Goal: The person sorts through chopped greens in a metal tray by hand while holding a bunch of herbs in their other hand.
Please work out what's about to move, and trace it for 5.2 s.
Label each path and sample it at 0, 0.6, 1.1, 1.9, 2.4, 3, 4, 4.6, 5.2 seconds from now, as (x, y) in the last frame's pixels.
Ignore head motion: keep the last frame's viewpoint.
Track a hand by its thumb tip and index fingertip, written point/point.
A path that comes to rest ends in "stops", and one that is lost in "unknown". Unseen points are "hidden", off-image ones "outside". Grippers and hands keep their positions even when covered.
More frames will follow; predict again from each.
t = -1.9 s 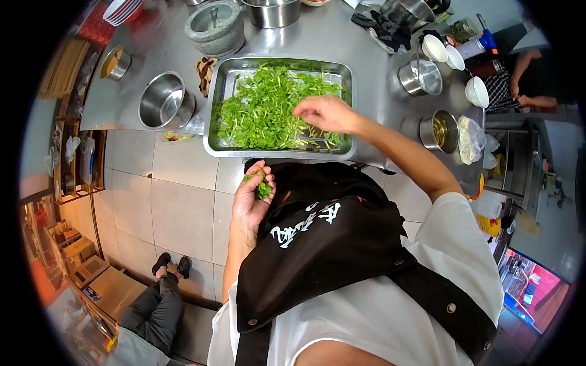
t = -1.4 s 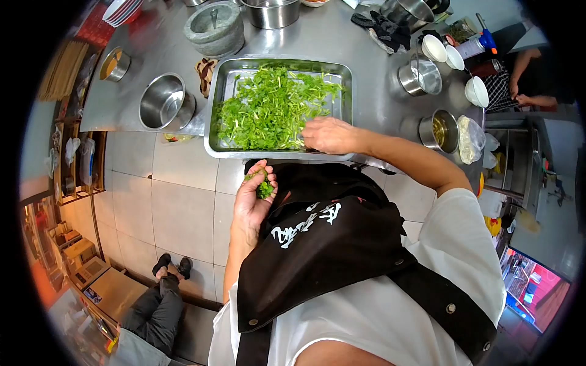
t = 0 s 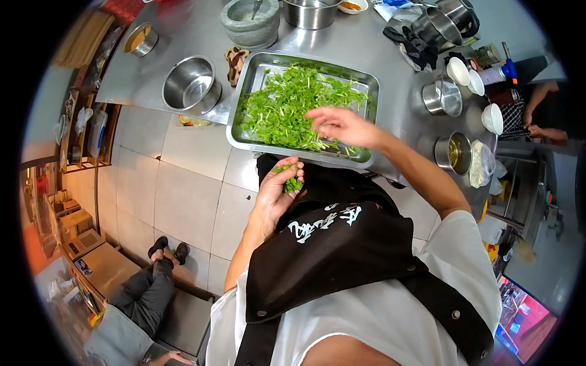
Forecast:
small bunch of green herbs: (291, 184) (270, 190) (267, 189) (265, 190) (266, 187) (269, 188) (293, 178) (265, 190) (268, 189)
left hand: (295, 168)/(294, 159) (270, 176)/(268, 166) (268, 175)/(266, 166) (264, 176)/(262, 167) (266, 172)/(264, 164) (269, 173)/(268, 164) (296, 162)/(296, 154) (265, 175)/(265, 164) (268, 175)/(269, 162)
right hand: (320, 132)/(307, 117) (313, 110)/(306, 100) (320, 103)/(312, 97) (289, 90)/(283, 76) (319, 110)/(313, 108) (309, 133)/(308, 132) (310, 149)/(304, 146) (324, 97)/(317, 92) (320, 104)/(320, 101)

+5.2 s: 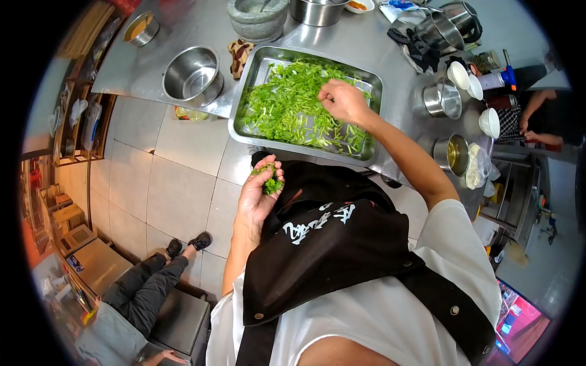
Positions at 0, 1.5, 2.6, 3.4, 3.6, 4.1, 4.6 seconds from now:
small bunch of green herbs: (271, 185) (292, 173) (298, 163) (285, 176) stops
left hand: (271, 170)/(272, 158) (296, 159)/(296, 149) (299, 144)/(301, 137) (284, 162)/(288, 155) (289, 159)/(292, 152) (288, 163)/(292, 154) (290, 165)/(292, 154)
right hand: (325, 101)/(325, 98) (326, 99)/(322, 94) (319, 148)/(299, 143) (342, 98)/(328, 86) (330, 102)/(316, 96) (339, 107)/(323, 97) (331, 99)/(316, 89)

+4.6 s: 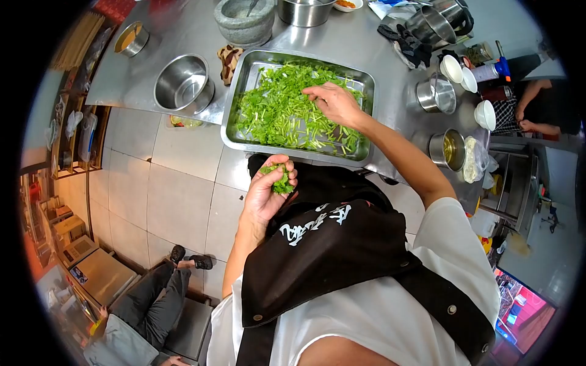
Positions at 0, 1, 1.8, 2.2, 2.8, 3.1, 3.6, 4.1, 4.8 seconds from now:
right hand: (322, 100)/(307, 92) (316, 102)/(296, 91) (327, 112)/(311, 87) (321, 101)/(307, 86) (320, 103)/(315, 82) (326, 109)/(319, 90) (330, 111)/(322, 107) (331, 110)/(326, 111) (333, 93)/(314, 78)

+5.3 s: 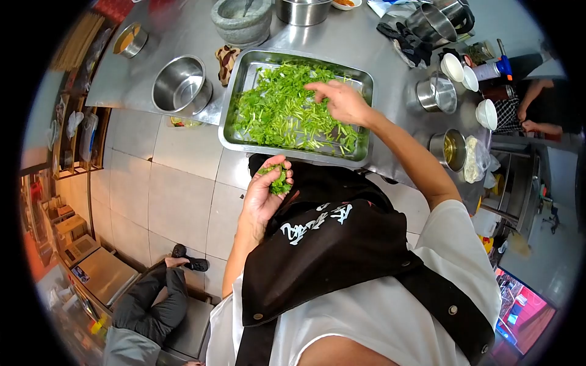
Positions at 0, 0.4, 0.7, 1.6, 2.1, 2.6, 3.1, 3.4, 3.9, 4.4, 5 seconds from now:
small bunch of green herbs: (278, 182) (277, 183) (272, 185) (269, 185) (270, 184) (269, 186) (273, 183) (278, 182) (275, 182) (277, 180) (287, 170)
left hand: (280, 169)/(282, 158) (279, 171)/(280, 158) (273, 174)/(274, 161) (269, 172)/(270, 160) (270, 171)/(271, 159) (270, 174)/(270, 162) (274, 172)/(275, 159) (278, 170)/(279, 158) (275, 170)/(276, 158) (278, 168)/(279, 156) (286, 159)/(290, 145)
right hand: (329, 101)/(308, 87) (314, 107)/(286, 94) (311, 101)/(288, 90) (316, 116)/(289, 105) (321, 121)/(299, 111) (310, 110)/(296, 104) (324, 114)/(315, 110) (318, 116)/(311, 115) (310, 114)/(308, 113) (302, 111)/(301, 110) (305, 130)/(302, 128)

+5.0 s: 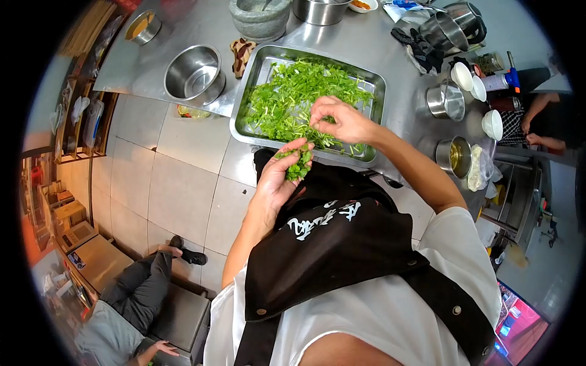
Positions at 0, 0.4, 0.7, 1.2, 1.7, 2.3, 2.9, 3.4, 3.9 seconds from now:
small bunch of green herbs: (298, 166) (298, 166) (294, 170) (288, 174) (287, 173) (290, 172) (298, 167) (288, 177) (277, 182)
left hand: (298, 155)/(302, 141) (299, 150)/(299, 143) (295, 154)/(295, 148) (290, 159)/(291, 152) (288, 159)/(289, 150) (292, 157)/(292, 149) (298, 151)/(302, 141) (288, 161)/(291, 153) (276, 167)/(279, 159)
right hand: (319, 127)/(315, 125) (318, 147)/(309, 143) (322, 115)/(311, 109) (318, 118)/(311, 119) (306, 111)/(304, 110) (303, 115)/(303, 112) (312, 148)/(314, 143) (325, 105)/(312, 101) (325, 107)/(312, 102)

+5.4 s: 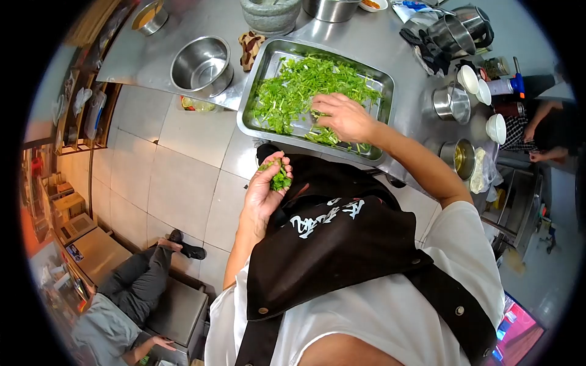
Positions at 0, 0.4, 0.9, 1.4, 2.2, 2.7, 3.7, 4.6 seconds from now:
right hand: (332, 122)/(328, 120) (350, 117)/(344, 114) (359, 107)/(344, 102) (375, 110)/(368, 106) (304, 114)/(290, 110) (327, 107)/(317, 105) (316, 111)/(296, 108) (323, 115)/(299, 108)

